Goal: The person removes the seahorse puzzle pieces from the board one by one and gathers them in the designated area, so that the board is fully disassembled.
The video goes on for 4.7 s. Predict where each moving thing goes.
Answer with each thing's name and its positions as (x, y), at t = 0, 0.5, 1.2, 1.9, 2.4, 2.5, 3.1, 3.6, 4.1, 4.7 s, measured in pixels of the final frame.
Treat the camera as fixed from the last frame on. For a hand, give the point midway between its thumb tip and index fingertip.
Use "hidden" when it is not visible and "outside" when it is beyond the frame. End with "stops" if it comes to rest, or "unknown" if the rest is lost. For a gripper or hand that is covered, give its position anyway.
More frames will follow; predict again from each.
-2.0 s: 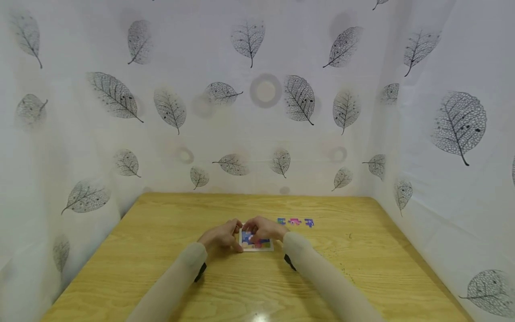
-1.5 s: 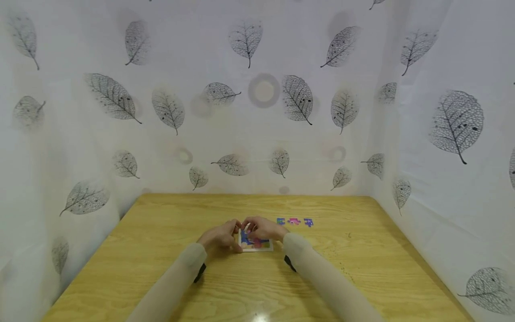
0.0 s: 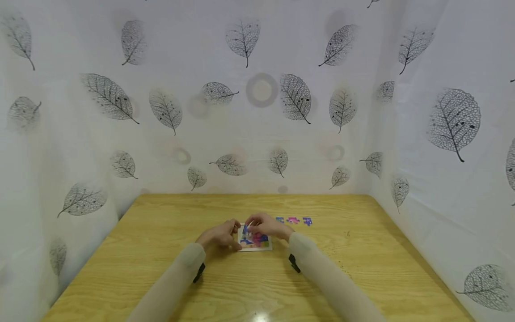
light blue puzzle piece: (246, 231) (260, 222) (275, 225) (279, 231) (279, 231) (279, 230) (280, 232) (280, 232) (280, 231) hidden
right hand: (247, 228) (260, 220) (276, 223) (280, 233) (280, 231) (280, 232) (280, 233) (281, 233) (281, 233) (274, 231)

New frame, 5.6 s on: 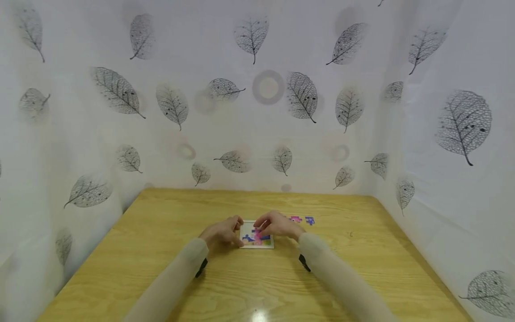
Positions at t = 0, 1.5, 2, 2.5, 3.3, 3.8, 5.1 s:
pink puzzle piece: (258, 234) (258, 233) (259, 231) (262, 227) (271, 228) (280, 227) (296, 228)
right hand: (256, 232) (254, 236) (253, 231) (260, 222) (266, 222) (276, 219) (294, 223)

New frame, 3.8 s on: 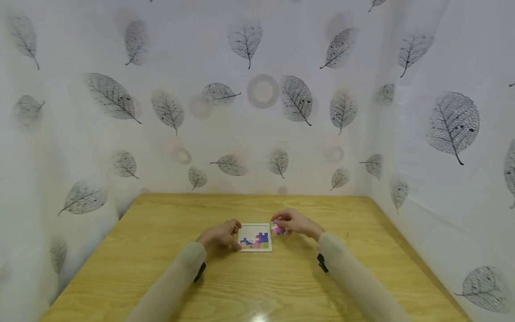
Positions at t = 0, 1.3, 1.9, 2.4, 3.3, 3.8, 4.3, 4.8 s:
pink puzzle piece: (278, 230) (293, 230) stops
right hand: (273, 222) (292, 225) (293, 228) (292, 229) (291, 233) (291, 230) (273, 236) (260, 241)

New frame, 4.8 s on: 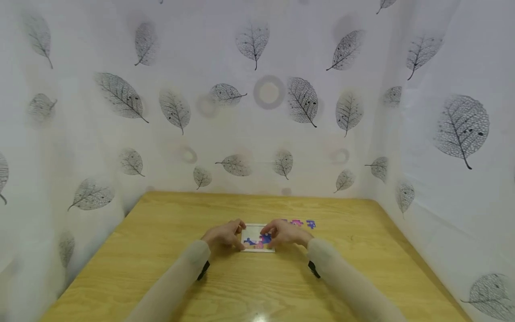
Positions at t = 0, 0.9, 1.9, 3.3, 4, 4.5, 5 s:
dark blue and purple puzzle piece: (266, 238) (266, 237) (266, 234) (293, 229) (307, 227) (312, 231) (312, 233)
right hand: (264, 241) (264, 241) (265, 234) (293, 227) (306, 227) (313, 231) (313, 233)

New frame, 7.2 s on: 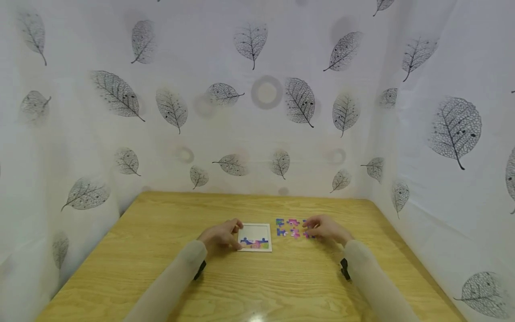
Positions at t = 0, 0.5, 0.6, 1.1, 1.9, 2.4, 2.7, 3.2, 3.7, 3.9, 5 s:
blue and peach puzzle piece: (245, 243) (245, 243) (245, 243) (245, 243) (245, 243) (245, 242) (246, 243) (246, 242) (245, 241) (246, 241) (257, 237)
right hand: (304, 231) (276, 241) (270, 242) (251, 235) (244, 240) (245, 242) (246, 243) (247, 242) (245, 240) (245, 237) (256, 233)

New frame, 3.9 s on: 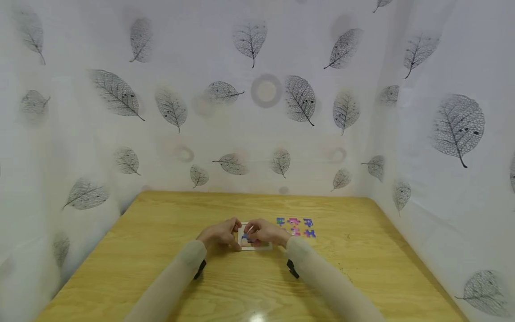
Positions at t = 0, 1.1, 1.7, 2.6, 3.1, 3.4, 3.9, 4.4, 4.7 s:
blue and peach puzzle piece: (246, 240) (257, 236) (271, 235) (282, 239) stops
right hand: (246, 236) (257, 232) (269, 234) (281, 237) (283, 241) stops

